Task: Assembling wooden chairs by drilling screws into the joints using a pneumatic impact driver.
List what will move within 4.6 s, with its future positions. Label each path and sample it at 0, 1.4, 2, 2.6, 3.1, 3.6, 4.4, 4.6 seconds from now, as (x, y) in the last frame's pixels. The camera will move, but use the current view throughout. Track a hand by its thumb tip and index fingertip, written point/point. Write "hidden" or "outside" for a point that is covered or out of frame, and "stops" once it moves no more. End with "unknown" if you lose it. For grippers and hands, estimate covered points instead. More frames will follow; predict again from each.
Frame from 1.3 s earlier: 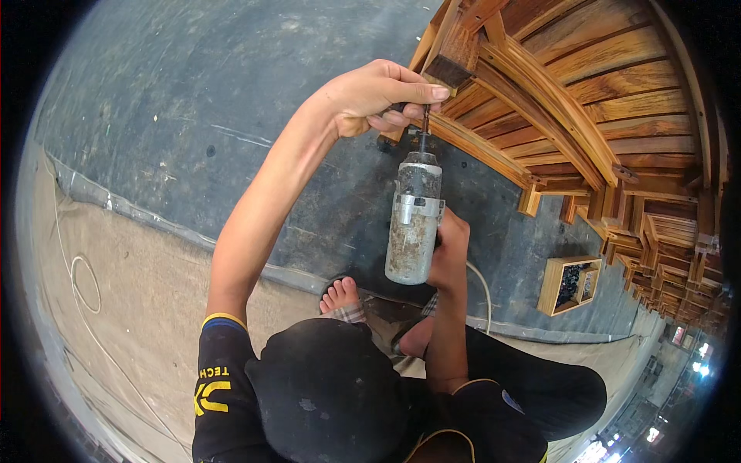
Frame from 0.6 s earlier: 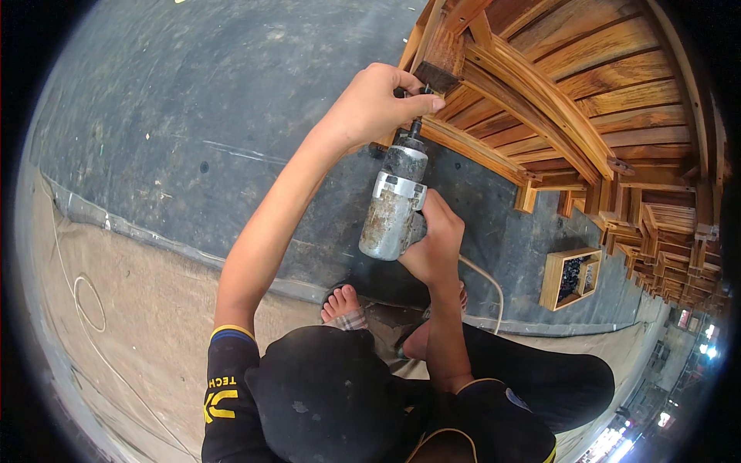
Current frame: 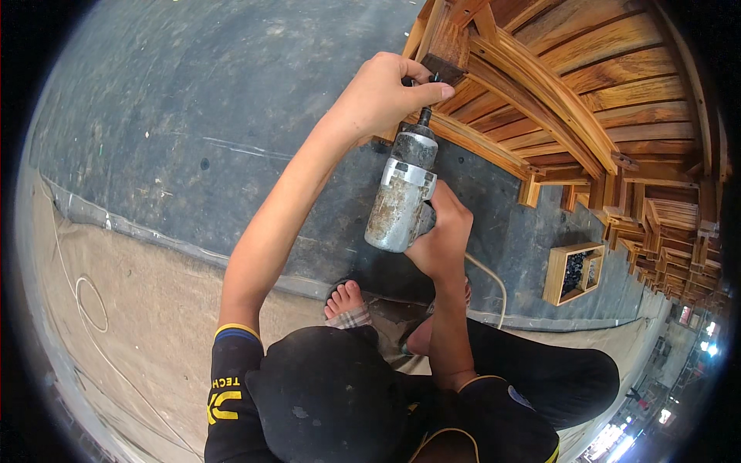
handful of black plastic foot pads: (408, 82) (358, 253) (356, 253) (357, 247) stops
left hand: (449, 93)/(432, 96) (394, 266)/(396, 255) (394, 256)/(394, 248) (393, 249)/(392, 247) (394, 245)/(389, 248) stops

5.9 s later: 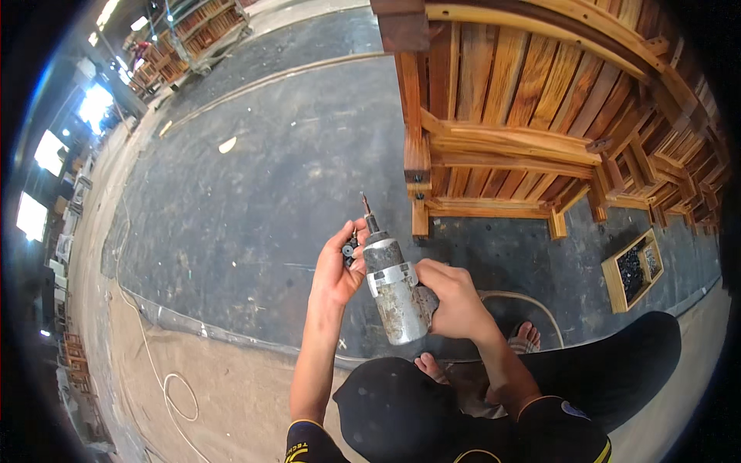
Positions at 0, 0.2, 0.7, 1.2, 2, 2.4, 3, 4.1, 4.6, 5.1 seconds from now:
worn silver pneumatic impact driver: (394, 289) (398, 264) (422, 260) (430, 252) (434, 261) (457, 275) (457, 283) (440, 282) (440, 276) (436, 233)
handful of black plastic foot pads: (350, 249) (328, 222) (350, 150) (371, 154) (386, 317) (362, 218) (380, 198) (374, 174) (364, 177) (352, 116)
left hand: (347, 222)/(360, 226) (326, 176)/(340, 187) (378, 80)/(378, 121) (393, 88)/(410, 121) (388, 291)/(398, 305) (365, 194)/(382, 194) (375, 168)/(392, 177) (381, 113)/(400, 148) (386, 120)/(398, 148) (388, 61)/(394, 91)
right hand: (413, 310)/(406, 276) (405, 297)/(407, 249) (422, 292)/(424, 247) (425, 279)/(432, 242) (433, 286)/(439, 247) (450, 295)/(456, 253) (448, 308)/(458, 271) (438, 305)/(444, 272) (436, 307)/(437, 266) (429, 282)/(427, 225)

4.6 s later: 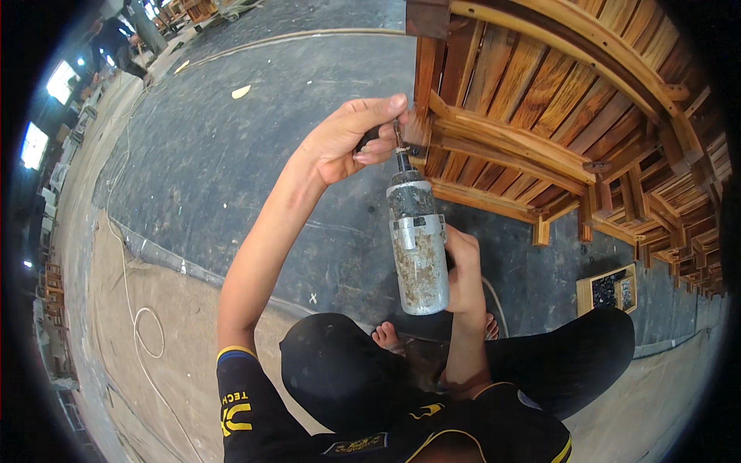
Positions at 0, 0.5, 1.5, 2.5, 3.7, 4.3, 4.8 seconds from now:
worn silver pneumatic impact driver: (417, 243) (420, 200) (388, 151) (398, 147) (416, 136) (430, 128) (433, 128)
handful of black plastic foot pads: (367, 139) (368, 83) (374, 68) hidden hidden hidden hidden
left hand: (398, 94)/(403, 121) (411, 44)/(410, 70) (423, 37)/(426, 52) (309, 259)/(320, 260) (333, 284)/(342, 282) (330, 285)/(338, 282) (328, 288)/(336, 285)
right hand: (407, 271)/(416, 233) (405, 242)/(413, 192) (381, 191)/(405, 150) (350, 197)/(384, 144) (372, 193)/(396, 137) (377, 186)/(408, 138) (382, 192)/(417, 127)

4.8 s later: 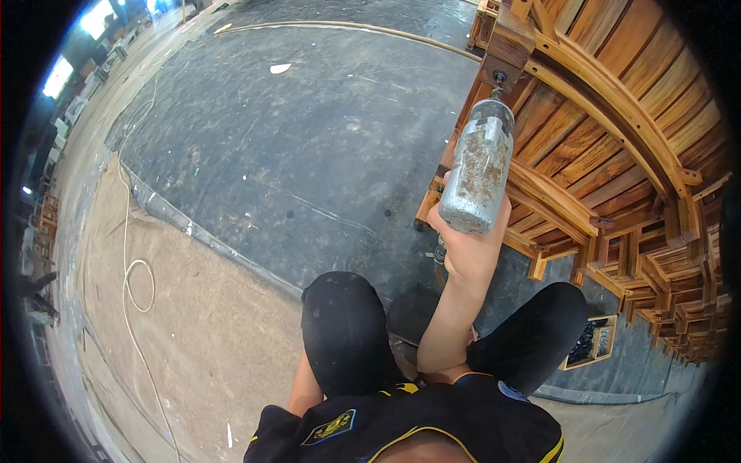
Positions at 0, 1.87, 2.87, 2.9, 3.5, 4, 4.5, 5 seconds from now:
worn silver pneumatic impact driver: (478, 167) (405, 266) (502, 309) (502, 310) (480, 312) (460, 314) (529, 260) (568, 314)
handful of black plastic foot pads: hidden hidden (329, 224) (328, 218) (363, 162) (400, 151) (458, 185) (557, 211)
right hand: (422, 210)/(464, 162) (430, 274)/(427, 272) (506, 324)/(505, 321) (505, 324)/(505, 320) (504, 323)/(504, 320) (461, 328)/(467, 323) (505, 271)/(517, 262) (532, 305)/(545, 303)

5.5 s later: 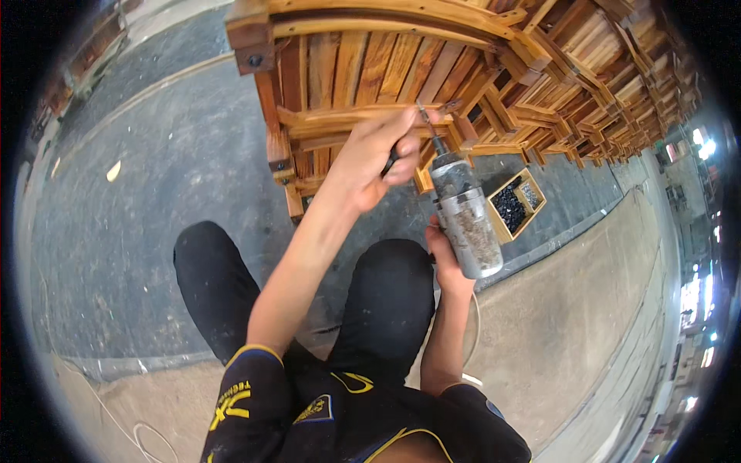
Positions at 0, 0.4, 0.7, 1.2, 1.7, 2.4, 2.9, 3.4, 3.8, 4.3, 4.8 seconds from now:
worn silver pneumatic impact driver: (465, 215) (461, 220) (472, 221) (477, 236) (457, 233) (452, 226) (423, 203) (348, 147) (336, 136) (345, 130) (395, 132)
handful of black plastic foot pads: (391, 161) (339, 256) (363, 220) (380, 178) (373, 159) (374, 148) (305, 132) (261, 96) (263, 88) (279, 108) (370, 233)
round black plastic foot pad: hidden hidden hidden hidden hidden (399, 131) (348, 86) (290, 43) (291, 35) (249, 41) (244, 39)
left hand: (414, 114)/(433, 128) (343, 234)/(352, 237) (364, 203)/(374, 205) (382, 156)/(395, 162) (377, 127)/(393, 137) (397, 114)/(403, 134) (319, 81)/(341, 99) (265, 47)/(303, 39) (263, 44)/(301, 34) (281, 66)/(313, 58) (375, 216)/(383, 221)
right hand: (431, 231)/(437, 221) (426, 234)/(434, 221) (431, 235)/(439, 223) (436, 249)/(445, 236) (423, 249)/(430, 233) (419, 248)/(426, 231) (394, 230)/(403, 207) (341, 177)/(351, 141) (324, 165)/(337, 128) (327, 162)/(342, 131) (355, 186)/(374, 150)

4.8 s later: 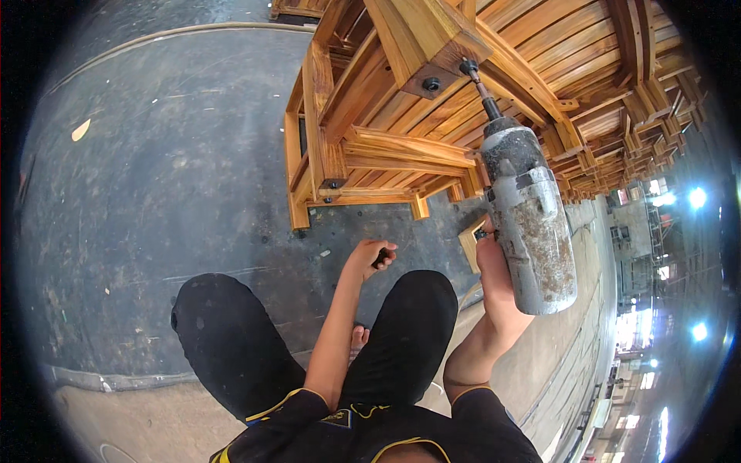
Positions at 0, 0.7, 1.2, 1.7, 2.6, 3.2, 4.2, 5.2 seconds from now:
worn silver pneumatic impact driver: (528, 216) (528, 203) (538, 206) (532, 200) (526, 189) (518, 201) (530, 247) (527, 251)
handful of black plastic foot pads: (381, 257) (364, 263) (356, 262) (347, 259) hidden hidden (518, 168) (351, 274)
left hand: (388, 240)/(395, 246) (371, 243)/(375, 251) (363, 242)/(367, 251) (347, 239)/(355, 248) (346, 245)/(350, 249) (360, 240)/(363, 249) (558, 132)/(548, 152) (351, 255)/(361, 261)
right hand: (476, 247)/(501, 221) (487, 234)/(496, 215) (490, 239)/(502, 207) (486, 233)/(498, 205) (481, 226)/(493, 204) (478, 231)/(495, 208) (501, 261)/(510, 251) (496, 260)/(509, 251)

